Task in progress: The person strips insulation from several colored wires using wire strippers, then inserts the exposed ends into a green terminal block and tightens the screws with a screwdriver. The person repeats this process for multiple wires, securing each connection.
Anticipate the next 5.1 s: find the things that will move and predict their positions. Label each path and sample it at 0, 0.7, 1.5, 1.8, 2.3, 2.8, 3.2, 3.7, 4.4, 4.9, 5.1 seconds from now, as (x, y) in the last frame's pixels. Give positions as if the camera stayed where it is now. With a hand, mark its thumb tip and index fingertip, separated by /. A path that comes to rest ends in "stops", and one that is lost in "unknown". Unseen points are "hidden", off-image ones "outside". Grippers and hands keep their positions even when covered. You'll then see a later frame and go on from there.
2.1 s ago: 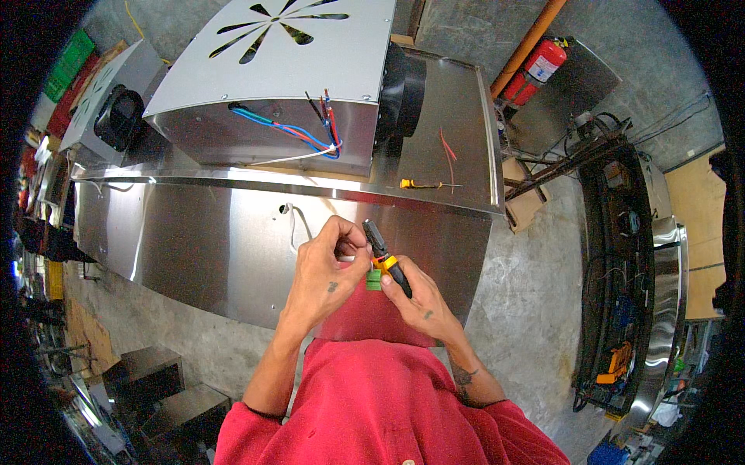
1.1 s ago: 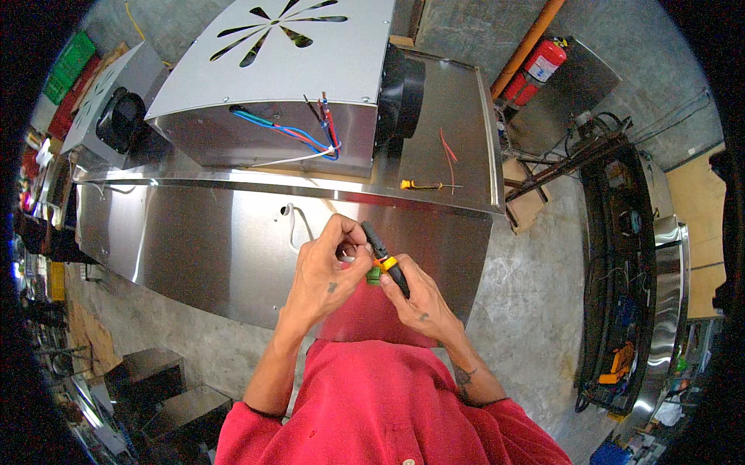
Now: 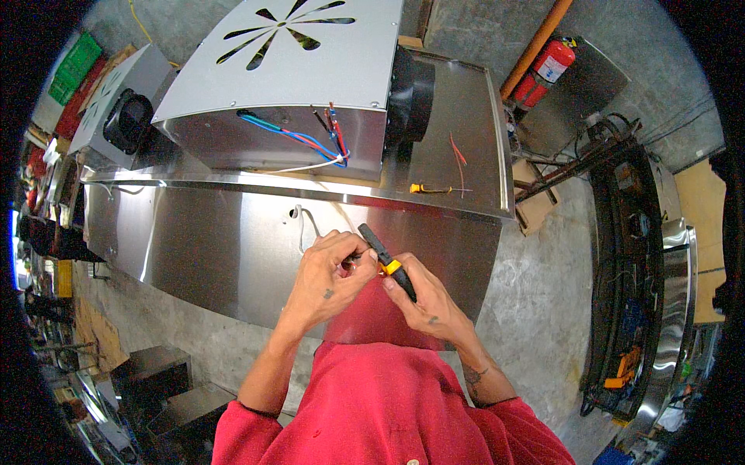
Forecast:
yellow and black wire strippers: (390, 265) (383, 256) (383, 254) (410, 242) (429, 231) (484, 169) (485, 176) stops
green terminal block: hidden hidden hidden hidden (364, 267) (381, 245) (377, 235) (380, 247) (366, 271) (364, 266) (365, 265)
gray cable with colored wires: (302, 235) (301, 234) (300, 234) (294, 232) (294, 232) (304, 230) (307, 220) (303, 222) (293, 231) stops
left hand: (372, 257)/(361, 262) (367, 249)/(357, 258) (368, 246)/(359, 257) (355, 244)/(347, 257) (355, 243)/(347, 253) (357, 234)/(355, 235) (347, 227)/(351, 229) (350, 236)/(348, 226) (357, 253)/(354, 244) (353, 250)/(352, 243) (350, 246)/(348, 241)
right hand: (387, 283)/(391, 269) (377, 278)/(386, 264) (377, 280)/(385, 261) (402, 260)/(404, 250) (423, 245)/(417, 239) (482, 181)/(496, 173) (392, 230)/(388, 212) (387, 235)/(384, 222) (374, 254)/(375, 246) (387, 227)/(389, 235) (380, 244)/(378, 225)

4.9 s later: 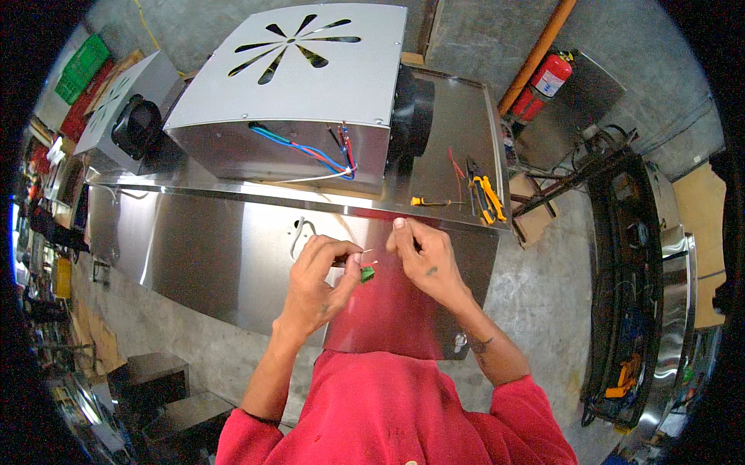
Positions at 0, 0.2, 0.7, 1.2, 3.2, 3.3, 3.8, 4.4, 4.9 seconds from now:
green terminal block: (367, 274) (368, 273) (374, 279) (377, 277) (377, 280) (377, 278) (379, 277) (376, 280) (370, 293)
right hand: (389, 238)/(391, 246) (382, 254)/(380, 236) (374, 266)/(373, 253) (369, 255)/(372, 242) (372, 258)/(371, 243) (372, 257)/(371, 243) (376, 252)/(376, 243) (378, 253)/(373, 239) (380, 258)/(370, 249)

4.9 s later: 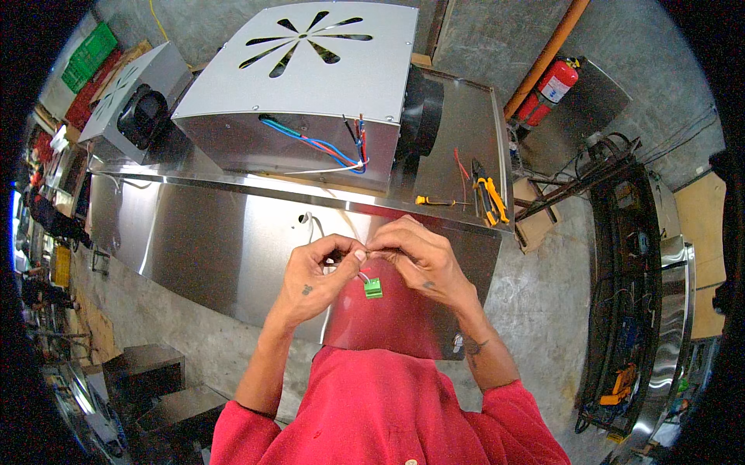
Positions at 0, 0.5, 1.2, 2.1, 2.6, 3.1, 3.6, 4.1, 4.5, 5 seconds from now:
green terminal block: (372, 288) (380, 278) (377, 274) (378, 256) (378, 251) (379, 250) (378, 252) (378, 252) (380, 250) (379, 241)
left hand: (362, 255)/(362, 255) (369, 256)/(364, 253) (369, 256)/(364, 248) (355, 242)/(352, 235) (358, 262)/(355, 258) (358, 260)/(354, 257) (361, 261)/(355, 252) (364, 261)/(357, 247) (370, 262)/(367, 242) (369, 255)/(371, 230)

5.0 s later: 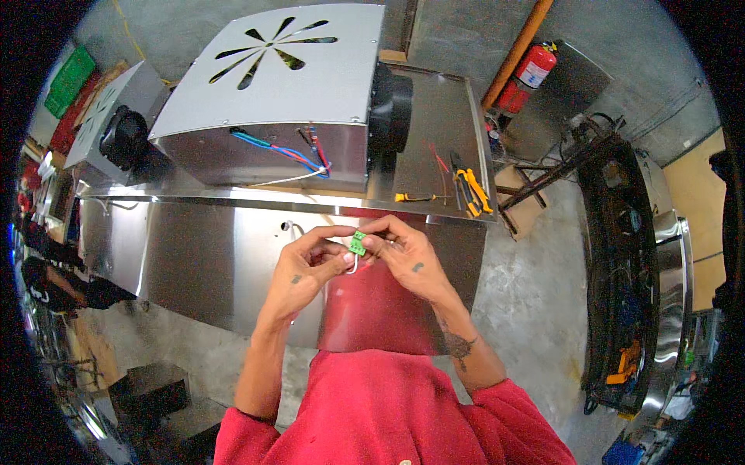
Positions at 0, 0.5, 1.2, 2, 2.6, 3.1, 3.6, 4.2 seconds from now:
small yellow-handled screwdriver: (416, 199) (416, 199) (406, 199) (414, 210) (393, 221) (379, 230) (391, 230) (393, 226)
left hand: (350, 258)/(350, 232) (350, 258)/(349, 228) (356, 256)/(352, 226) (360, 254)/(358, 227) stops
right hand: (363, 242)/(359, 234) (360, 237)/(357, 236) (422, 203)/(405, 188) (421, 213)/(439, 174) (392, 231)/(406, 194) (385, 247)/(380, 216) (388, 240)/(400, 210) (384, 238)/(404, 204)

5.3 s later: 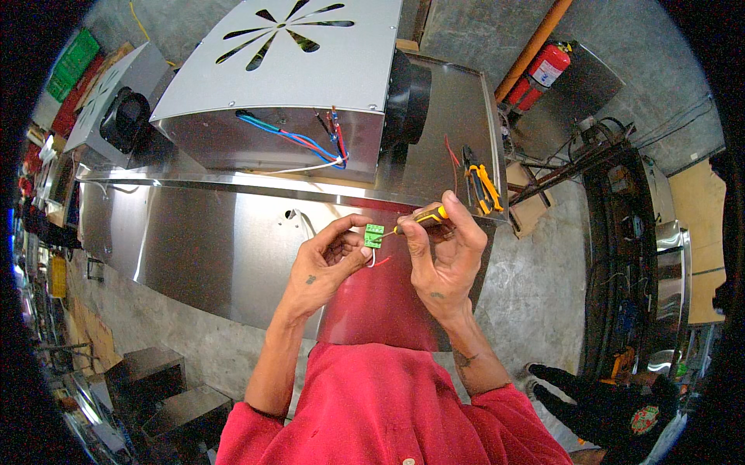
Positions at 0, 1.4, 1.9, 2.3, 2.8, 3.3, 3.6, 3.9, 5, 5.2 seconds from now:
green terminal block: (374, 236) (377, 246) (376, 241) (373, 244) (373, 244) (380, 241) (397, 239) (403, 239) (378, 225) (377, 228)
small yellow-handled screwdriver: (418, 221) (392, 225) (396, 220) (390, 223) (390, 229) (410, 209) (422, 209) (434, 213) (418, 222) (416, 225)
gray cable with colored wires: (302, 227) (305, 228) (305, 228) (303, 228) (304, 230) (301, 232) (301, 257) (306, 259) (305, 234) (306, 234)
left hand: (370, 253)/(367, 222) (373, 256)/(373, 229) (372, 255)/(372, 228) (368, 258)/(368, 230) (372, 257)/(370, 230) (370, 260)/(372, 229) (388, 250)/(391, 218) (393, 254)/(389, 224) (368, 255)/(362, 241) (371, 258)/(369, 245)
right hand: (402, 232)/(441, 198) (386, 241)/(390, 205) (390, 238)/(396, 199) (393, 239)/(394, 198) (380, 240)/(397, 208) (396, 218)/(424, 180) (408, 224)/(413, 192) (410, 231)/(420, 197) (389, 220)/(390, 221) (387, 221)/(388, 222)

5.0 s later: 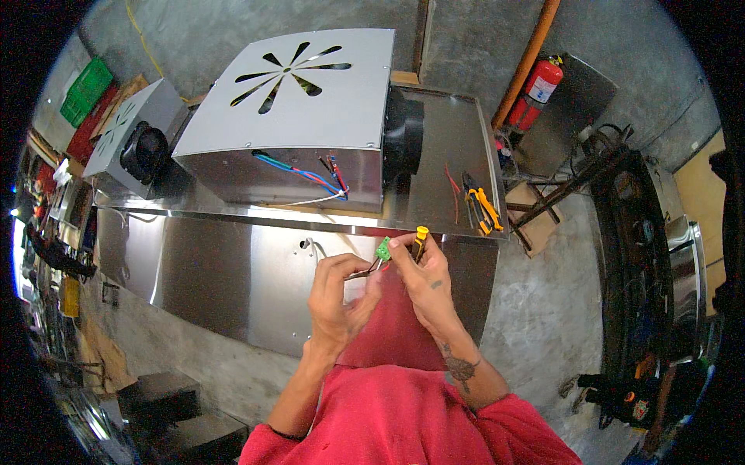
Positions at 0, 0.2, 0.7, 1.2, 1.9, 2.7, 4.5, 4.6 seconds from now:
green terminal block: (383, 249) (382, 252) (377, 257) (382, 289) (383, 269) stops
small yellow-handled screwdriver: (419, 244) (417, 248) (406, 260) (385, 279) (408, 266) stops
left hand: (374, 276)/(367, 263) (377, 279)/(374, 266) (355, 261)/(352, 254) (362, 278)/(362, 272) (369, 277)/(367, 270) (366, 284)/(363, 276) (375, 284)/(366, 262) (376, 286)/(369, 258)
right hand: (392, 244)/(394, 246) (390, 245)/(392, 247) (388, 261)/(394, 259) (394, 280)/(373, 265) (389, 267)/(383, 259) (392, 263)/(390, 258) (385, 265)/(386, 259) (384, 267)/(386, 261)

